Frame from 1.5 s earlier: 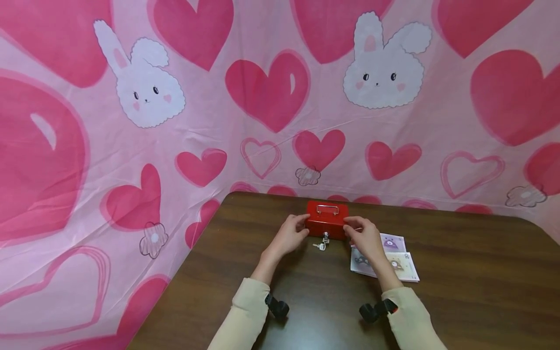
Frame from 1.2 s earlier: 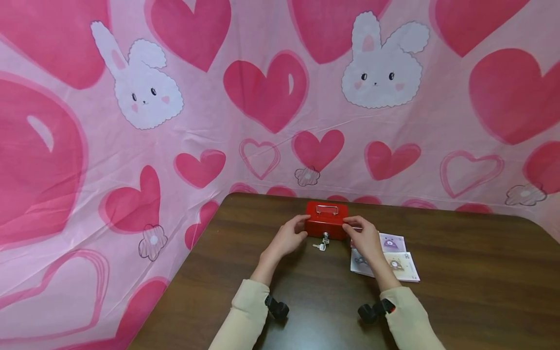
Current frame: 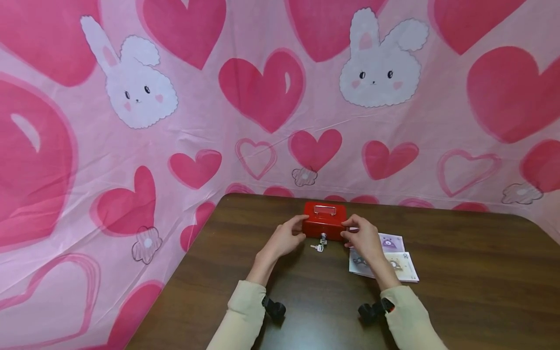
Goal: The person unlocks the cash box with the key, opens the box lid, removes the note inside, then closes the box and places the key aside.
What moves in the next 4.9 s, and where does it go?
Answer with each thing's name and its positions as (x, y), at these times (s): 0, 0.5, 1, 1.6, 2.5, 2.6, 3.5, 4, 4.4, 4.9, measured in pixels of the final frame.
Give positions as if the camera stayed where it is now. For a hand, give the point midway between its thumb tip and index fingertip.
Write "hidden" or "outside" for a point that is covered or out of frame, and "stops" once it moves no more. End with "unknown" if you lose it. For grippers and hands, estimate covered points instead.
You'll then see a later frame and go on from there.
right hand: (343, 231) (344, 231) (342, 224) (328, 232) (325, 246) stops

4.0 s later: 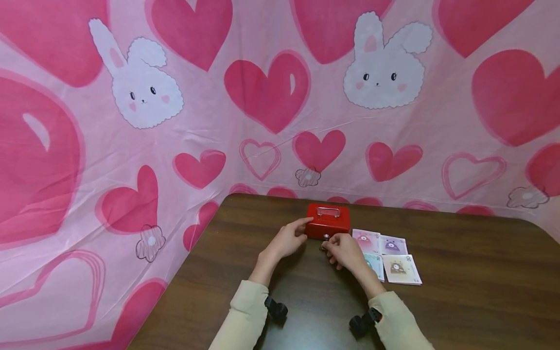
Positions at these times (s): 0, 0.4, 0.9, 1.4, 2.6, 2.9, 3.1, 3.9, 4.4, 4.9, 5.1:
small silver keys on a ring: (324, 246) (323, 247) (324, 246) (324, 245) (324, 247) (324, 248) (322, 250) (318, 259) (318, 269) stops
right hand: (326, 249) (326, 250) (326, 246) (326, 243) (325, 242) (324, 246) (322, 247) (317, 258) (319, 268) (322, 273) (322, 268)

